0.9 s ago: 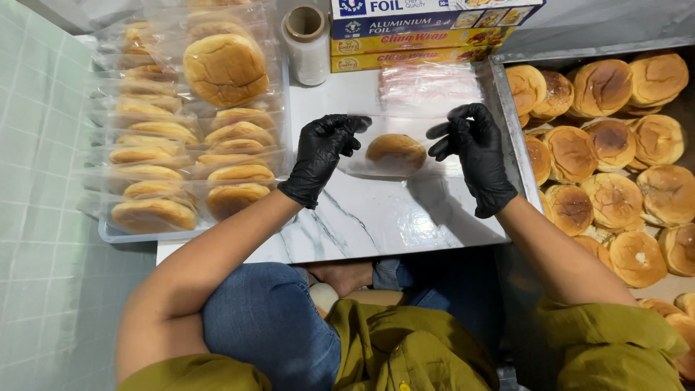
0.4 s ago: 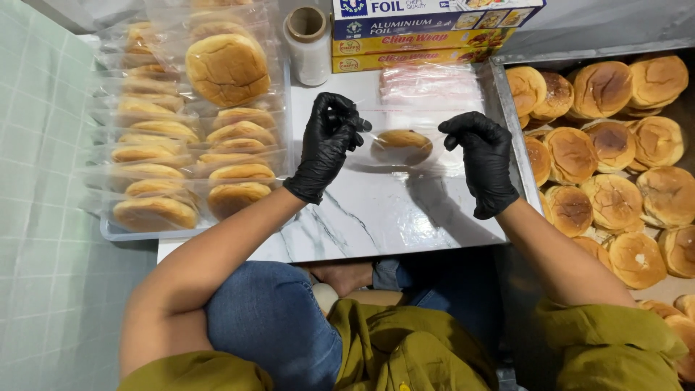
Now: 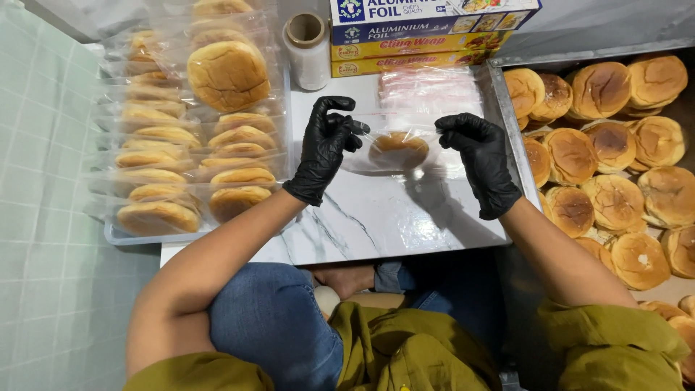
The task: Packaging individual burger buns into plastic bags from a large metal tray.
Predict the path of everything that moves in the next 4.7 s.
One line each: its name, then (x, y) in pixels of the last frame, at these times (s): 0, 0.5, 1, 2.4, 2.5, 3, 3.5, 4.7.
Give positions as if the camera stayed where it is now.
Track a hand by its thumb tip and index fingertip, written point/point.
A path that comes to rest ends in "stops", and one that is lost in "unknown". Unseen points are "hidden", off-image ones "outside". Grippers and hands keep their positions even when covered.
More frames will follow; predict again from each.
burger bun in clear plastic bag: (399, 149) (402, 146) (400, 146) (422, 168) (422, 170) (421, 168) (412, 168) (411, 164)
left hand: (348, 117)/(349, 104) (367, 129)/(365, 120) (368, 128)/(366, 118) (355, 112)/(352, 123) (350, 112)/(347, 120) (395, 164)/(393, 139) (397, 171)/(391, 144) (364, 132)/(371, 139)
right hand: (443, 134)/(442, 122) (435, 131)/(441, 114) (440, 130)/(443, 115) (456, 121)/(445, 121) (461, 125)/(446, 123) (458, 124)/(450, 120) (457, 123)/(458, 127) (419, 167)/(421, 138)

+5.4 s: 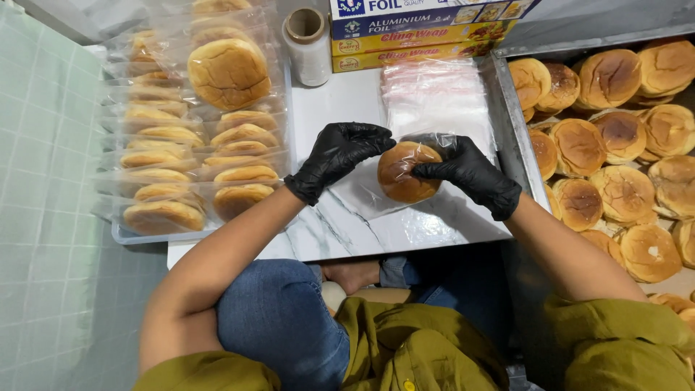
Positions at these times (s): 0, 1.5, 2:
burger bun in clear plastic bag: (408, 173) (401, 183) (397, 193)
left hand: (395, 144)/(388, 133) (392, 173)/(388, 145) (390, 197)/(395, 147)
right hand: (414, 173)/(412, 144) (407, 187)/(404, 157) (400, 199)/(395, 167)

